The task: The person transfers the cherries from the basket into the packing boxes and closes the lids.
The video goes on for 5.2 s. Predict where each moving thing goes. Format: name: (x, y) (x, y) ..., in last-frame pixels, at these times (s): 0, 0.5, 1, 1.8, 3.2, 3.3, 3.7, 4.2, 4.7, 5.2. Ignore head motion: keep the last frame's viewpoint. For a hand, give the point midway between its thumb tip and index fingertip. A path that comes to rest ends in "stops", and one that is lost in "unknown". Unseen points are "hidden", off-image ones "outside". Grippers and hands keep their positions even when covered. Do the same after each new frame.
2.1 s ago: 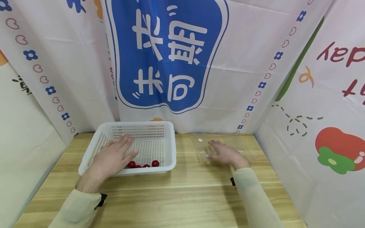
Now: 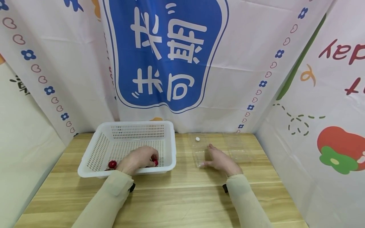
red cherry: (155, 162) (157, 154) (162, 149) (181, 151) (198, 156) (198, 157) (197, 158) (197, 158) stops
left hand: (152, 164) (154, 157) (159, 151) (178, 153) (192, 157) (191, 157) (192, 157) (192, 155) (187, 150) (175, 148)

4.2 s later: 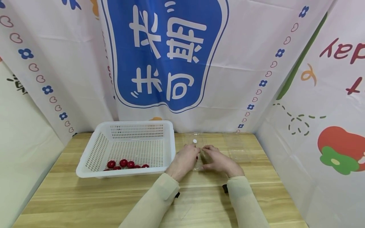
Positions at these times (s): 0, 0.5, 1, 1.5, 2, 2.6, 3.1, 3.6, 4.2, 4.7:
red cherry: (145, 166) (145, 166) hidden hidden hidden hidden (146, 163) (148, 160) (156, 155) (155, 150)
left hand: (192, 155) (186, 150) (174, 148) (164, 151) (155, 158) (145, 165) (142, 167) (145, 165) (155, 156) (153, 150)

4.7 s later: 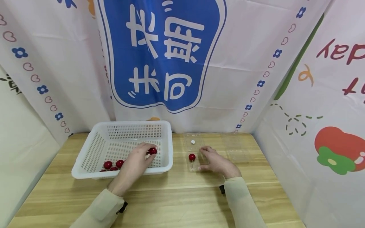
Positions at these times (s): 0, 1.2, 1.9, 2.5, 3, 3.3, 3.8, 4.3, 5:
red cherry: (153, 151) (154, 147) (172, 146) (185, 153) (192, 159) (194, 160) (194, 162) (195, 159) (195, 159)
left hand: (151, 151) (152, 147) (170, 147) (182, 155) (188, 162) (189, 163) (190, 164) (188, 162) (173, 150)

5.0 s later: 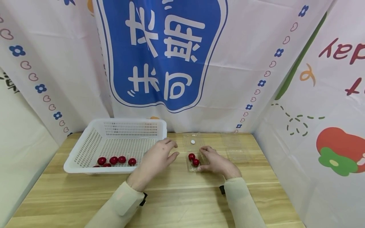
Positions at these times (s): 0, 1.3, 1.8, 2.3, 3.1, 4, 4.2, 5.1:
red cherry: (132, 162) (132, 162) (132, 162) (132, 162) (132, 162) (133, 161) (136, 159) (149, 150)
left hand: (172, 150) (143, 150) (139, 149) (136, 150) (131, 159) (129, 163) (131, 161) (145, 152)
right hand: (194, 159) (197, 154) (199, 151) (198, 155) stops

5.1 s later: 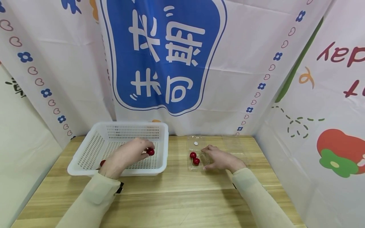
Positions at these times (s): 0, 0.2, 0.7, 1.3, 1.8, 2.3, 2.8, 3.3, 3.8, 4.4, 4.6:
red cherry: (151, 152) (154, 149) (168, 150) (181, 154) (188, 156) (193, 160) (194, 162) stops
left hand: (146, 154) (151, 151) (163, 151) (176, 154) (182, 157) (186, 162) (187, 163) (186, 160) (178, 151) (162, 146) (155, 146)

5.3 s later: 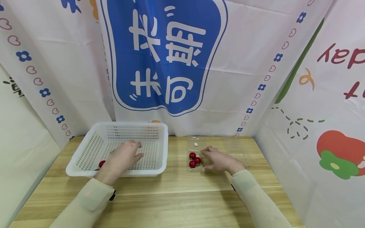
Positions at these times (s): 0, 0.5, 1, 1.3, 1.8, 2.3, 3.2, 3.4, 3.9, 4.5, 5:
red cherry: hidden hidden (125, 163) (125, 163) (130, 161) (139, 159) (159, 151) (165, 149) (177, 154) (189, 162) (196, 163)
left hand: (137, 151) (130, 159) (122, 164) (119, 165) (126, 164) (136, 162) (156, 152) (162, 150) (175, 155) (186, 162) (190, 166)

